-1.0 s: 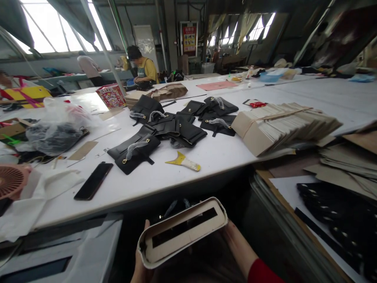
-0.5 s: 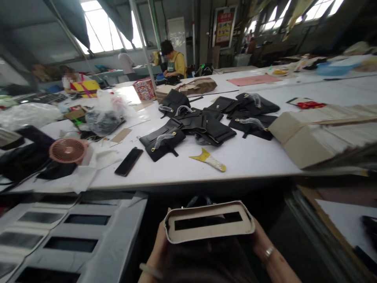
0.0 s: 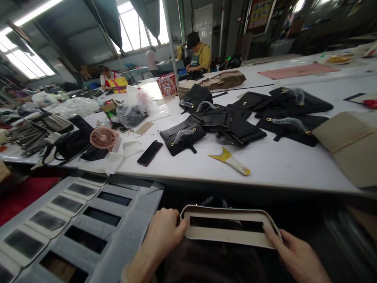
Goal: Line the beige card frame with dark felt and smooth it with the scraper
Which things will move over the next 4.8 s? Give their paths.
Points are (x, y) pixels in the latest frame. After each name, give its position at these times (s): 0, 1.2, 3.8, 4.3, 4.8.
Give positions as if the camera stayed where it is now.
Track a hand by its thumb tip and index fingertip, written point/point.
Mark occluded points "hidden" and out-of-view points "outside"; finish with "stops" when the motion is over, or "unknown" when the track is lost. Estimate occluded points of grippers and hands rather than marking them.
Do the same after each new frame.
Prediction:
black handbag with beige card frame: (229, 226) (223, 224) (220, 226) stops
left hand: (186, 214)/(180, 230) (180, 214)/(180, 229) (185, 224)/(184, 234) unknown
right hand: (264, 226)/(267, 243) (271, 224)/(278, 248) (269, 233)/(269, 231) (272, 230)/(266, 222) (270, 233)/(265, 227)

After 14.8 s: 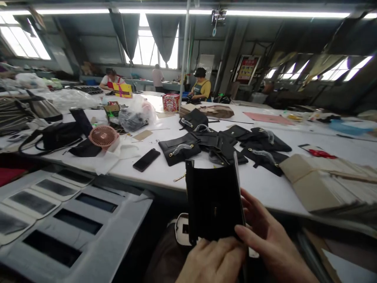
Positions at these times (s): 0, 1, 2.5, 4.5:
black handbag with beige card frame: (185, 230) (204, 233) (209, 238) (206, 231)
beige-edged dark felt panel: (237, 203) (224, 216) (214, 230) (211, 229)
left hand: (241, 273)/(247, 252) (185, 227)/(184, 209) (172, 217)/(183, 215) (173, 216)/(184, 214)
right hand: (237, 218)/(238, 190) (243, 231)/(228, 200) (216, 234)/(205, 216) (214, 219)/(210, 213)

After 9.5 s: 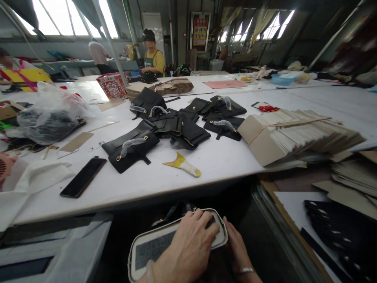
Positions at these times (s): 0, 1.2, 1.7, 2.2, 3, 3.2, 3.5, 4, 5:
black handbag with beige card frame: (174, 234) (180, 260) (180, 258) (181, 253) (180, 249) (175, 249) (174, 241) (175, 254) (166, 252)
beige-edged dark felt panel: (174, 245) (178, 250) (179, 249) (181, 248) (180, 242) (175, 243) (174, 250) (173, 247) (162, 262)
left hand: (212, 239)/(219, 232) (210, 213)/(219, 217) (210, 214)/(219, 219) (209, 213)/(218, 219) (208, 213)/(216, 215) (201, 210)/(210, 205) (144, 197)/(150, 195) (131, 248)/(148, 237) (127, 256)/(138, 246)
right hand: (225, 218)/(219, 226) (216, 228)/(216, 227) (217, 231)/(216, 220) (218, 233)/(215, 221) (212, 217)/(214, 218) (207, 218)/(204, 217) (203, 220)/(202, 210) (189, 224)/(191, 205) (130, 273)/(124, 280)

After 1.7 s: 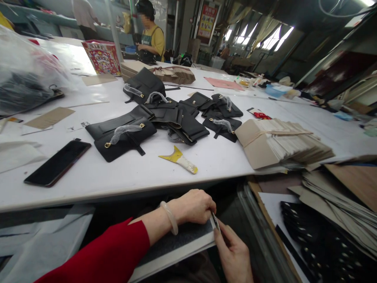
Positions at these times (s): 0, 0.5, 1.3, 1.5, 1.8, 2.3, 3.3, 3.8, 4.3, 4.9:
black handbag with beige card frame: (174, 255) (176, 251) (176, 247) (171, 248) (168, 237) (170, 252) (164, 252) (169, 251) (172, 248) (175, 244)
beige-edged dark felt panel: (174, 246) (176, 245) (176, 240) (171, 241) (168, 247) (170, 246) (161, 264) (167, 259) (173, 253) (177, 247)
left hand: (209, 213)/(216, 217) (207, 211)/(215, 217) (207, 212)/(214, 213) (202, 209)/(209, 204) (144, 193)/(149, 190) (119, 246)/(138, 232) (115, 255)/(127, 243) (112, 258)/(129, 238) (112, 261)/(133, 244) (118, 260)/(133, 243)
right hand: (213, 229)/(211, 217) (214, 231)/(211, 219) (212, 217)/(211, 216) (207, 217)/(201, 214) (202, 218)/(197, 207) (190, 223)/(191, 203) (120, 275)/outside (121, 274)/(113, 282) (127, 270)/(116, 269) (130, 269)/(116, 267)

